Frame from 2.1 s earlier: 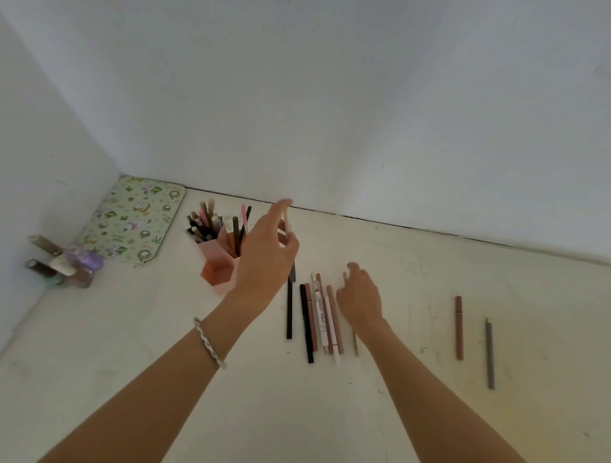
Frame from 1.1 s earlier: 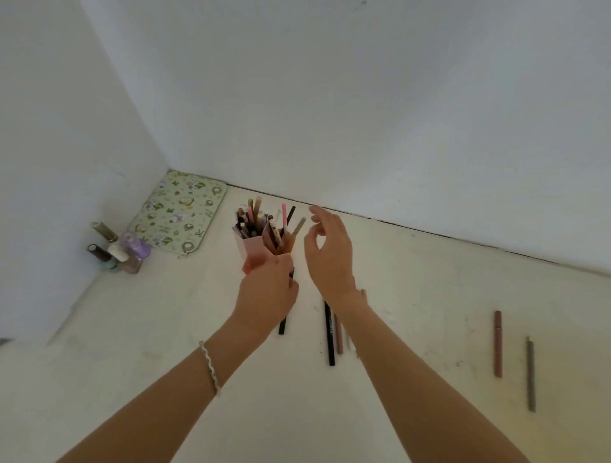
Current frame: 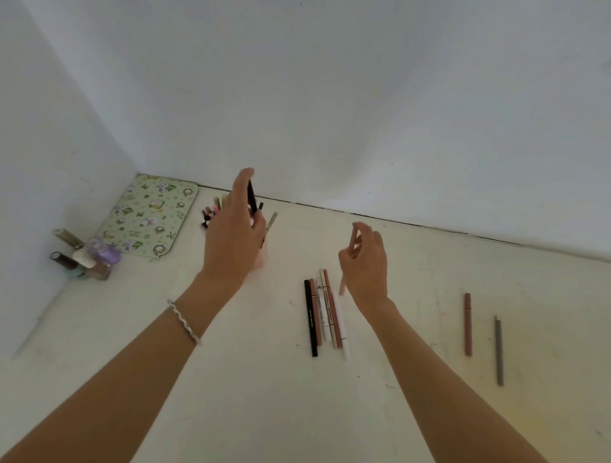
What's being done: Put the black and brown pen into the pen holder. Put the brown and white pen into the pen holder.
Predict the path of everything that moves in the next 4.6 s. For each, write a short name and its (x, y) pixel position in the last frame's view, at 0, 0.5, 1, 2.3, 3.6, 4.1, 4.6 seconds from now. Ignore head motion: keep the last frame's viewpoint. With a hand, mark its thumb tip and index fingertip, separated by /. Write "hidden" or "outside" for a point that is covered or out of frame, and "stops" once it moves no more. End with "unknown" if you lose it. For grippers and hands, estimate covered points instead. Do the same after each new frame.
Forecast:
light pinkish-brown pen: (349, 258) (281, 221) hidden hidden hidden hidden hidden
long black pen: (311, 318) (311, 318) (311, 318) (256, 221) (256, 232) (256, 232) hidden
slim white pen: (342, 325) (342, 325) (342, 325) (330, 219) hidden hidden hidden
brown pen: (316, 312) (316, 312) (316, 312) (316, 312) (316, 312) (321, 234) (251, 197)
slim rose-brown pen: (333, 308) (333, 308) (333, 308) (333, 308) (333, 308) (344, 307) (345, 232)
left hand: (260, 209)/(249, 172) (231, 189)/(231, 170) (278, 246)/(282, 238) (256, 210)/(253, 190) (324, 279)/(315, 257) (316, 225)/(313, 191) (250, 202)/(247, 182)
right hand: (349, 251)/(352, 225) (294, 217)/(299, 197) (317, 234)/(313, 207) (332, 218)/(342, 195) (381, 270)/(372, 260) (337, 289)/(341, 287) (350, 226)/(366, 196)

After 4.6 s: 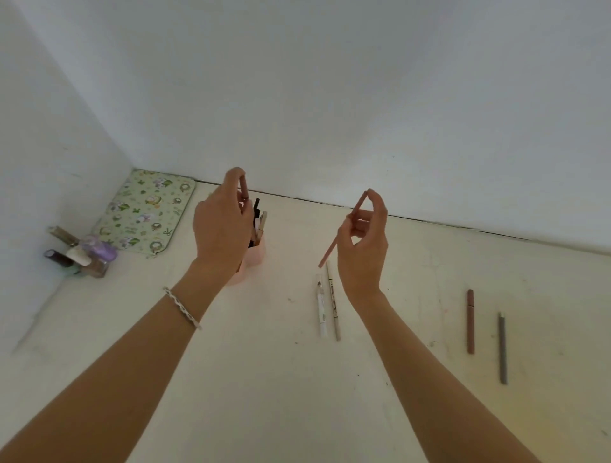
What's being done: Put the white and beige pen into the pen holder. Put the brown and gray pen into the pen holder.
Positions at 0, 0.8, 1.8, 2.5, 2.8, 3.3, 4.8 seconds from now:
slim rose-brown pen: (343, 229) (260, 230) hidden hidden hidden hidden hidden
white pen with black lettering: (322, 307) hidden (284, 199) hidden hidden hidden hidden
slim cream-beige pen: (333, 302) hidden (329, 295) (275, 216) (246, 223) hidden hidden
thick reddish-brown pen: (471, 322) (471, 322) (471, 322) (471, 322) (471, 322) (471, 322) (399, 214)
gray pen: (502, 348) (502, 348) (502, 348) (502, 348) (502, 348) (502, 348) (419, 250)
left hand: (246, 197)/(242, 177) (232, 220)/(238, 204) (288, 205)/(281, 162) (241, 213)/(238, 199) (202, 202)/(209, 171) (305, 224)/(320, 196) (399, 230)/(404, 177)
right hand: (349, 222)/(366, 191) (281, 233)/(276, 214) (330, 287)/(327, 260) (285, 216)/(308, 188) (259, 226)/(268, 203) (340, 250)/(341, 222) (423, 262)/(434, 223)

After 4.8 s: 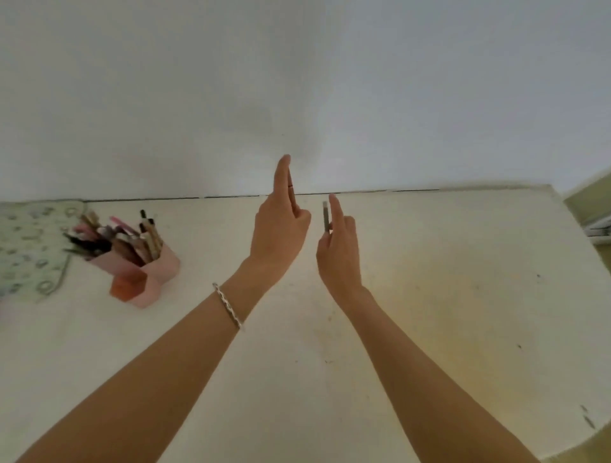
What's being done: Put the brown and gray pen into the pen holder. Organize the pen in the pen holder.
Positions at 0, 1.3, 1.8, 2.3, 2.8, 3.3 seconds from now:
gray pen: (327, 223) (131, 223) (134, 249) hidden hidden hidden
pink hexagonal pen holder: (137, 273) (137, 273) (137, 273) (124, 273) (131, 266) (114, 220)
left hand: (297, 209)/(285, 154) (82, 224)/(86, 202) (40, 237)/(35, 206) (106, 256)/(43, 210) (107, 251)/(81, 225) (91, 205)/(65, 190)
right hand: (332, 235)/(333, 194) (134, 228)/(135, 196) (140, 246)/(137, 240) (109, 256)/(103, 211) (128, 263)/(151, 231) (102, 210)/(127, 192)

